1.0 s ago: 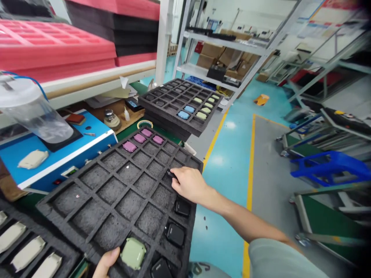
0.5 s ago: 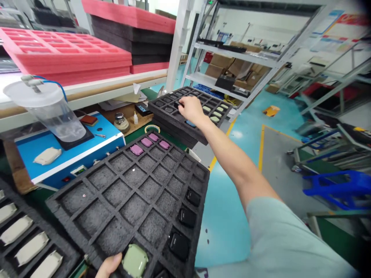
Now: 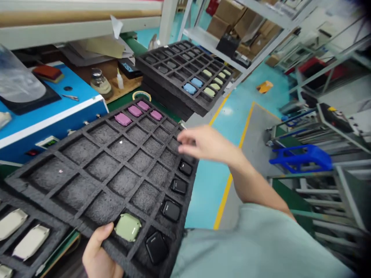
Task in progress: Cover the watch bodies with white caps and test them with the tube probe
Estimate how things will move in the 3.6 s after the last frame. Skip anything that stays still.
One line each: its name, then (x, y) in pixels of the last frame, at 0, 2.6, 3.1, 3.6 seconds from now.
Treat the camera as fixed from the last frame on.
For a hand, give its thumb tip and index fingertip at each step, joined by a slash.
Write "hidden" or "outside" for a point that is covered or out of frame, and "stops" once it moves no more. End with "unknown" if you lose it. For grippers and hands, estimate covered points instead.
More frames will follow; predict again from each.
black foam grid tray: (113, 181) hidden (128, 167) (129, 177)
black watch body: (171, 210) hidden (174, 204) (191, 173)
black watch body: (157, 247) hidden (163, 236) (164, 240)
green watch body: (128, 227) hidden (136, 219) (138, 223)
right hand: (178, 144)/(177, 139) (178, 84)/(178, 80) (175, 212)/(169, 199) (188, 171)/(186, 158)

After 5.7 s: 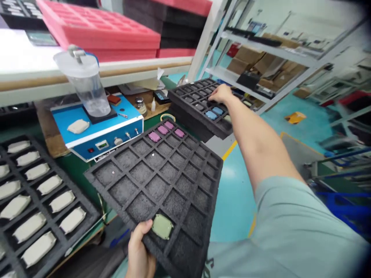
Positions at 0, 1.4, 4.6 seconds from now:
green watch body: (162, 226) (228, 117) hidden
purple watch body: (169, 125) (167, 125) (216, 98)
purple watch body: (179, 133) (176, 132) (221, 95)
left hand: (152, 221)/(148, 220) (150, 211)/(148, 201) (140, 211)/(135, 205)
right hand: (206, 98)/(211, 100) (229, 109)/(228, 115) (160, 133)/(162, 132)

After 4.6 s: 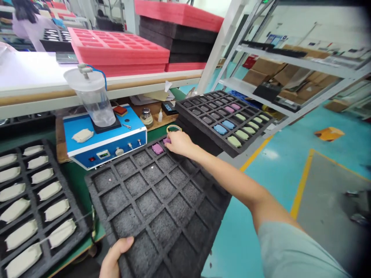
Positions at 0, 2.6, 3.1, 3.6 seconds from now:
black foam grid tray: (159, 208) hidden outside (213, 260)
purple watch body: (157, 148) (249, 113) stops
purple watch body: (167, 141) (243, 117) stops
right hand: (166, 143)/(169, 142) (251, 104)/(253, 104) outside (240, 277)/(240, 275)

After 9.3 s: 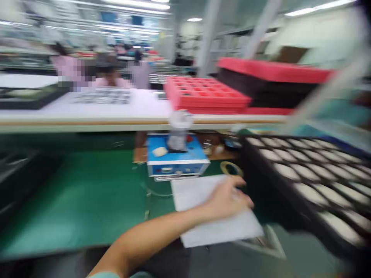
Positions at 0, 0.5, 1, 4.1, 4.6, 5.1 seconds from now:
foam tray of glossy watch bodies: hidden outside outside outside outside (35, 263)
left hand: (253, 199)/(249, 188) outside outside unknown

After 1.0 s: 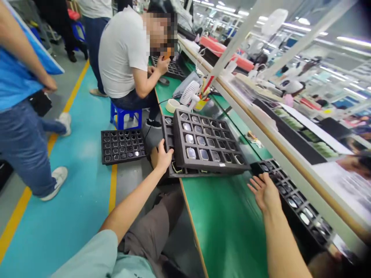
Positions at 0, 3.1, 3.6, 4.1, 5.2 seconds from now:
foam tray of glossy watch bodies: (185, 158) outside (233, 249) (214, 220) outside
left hand: (174, 149)/(166, 138) (155, 260)/(150, 221) (188, 230)/(183, 213) (178, 133)/(177, 134) outside
right hand: (262, 172)/(258, 178) outside outside (287, 269)/(290, 272) outside

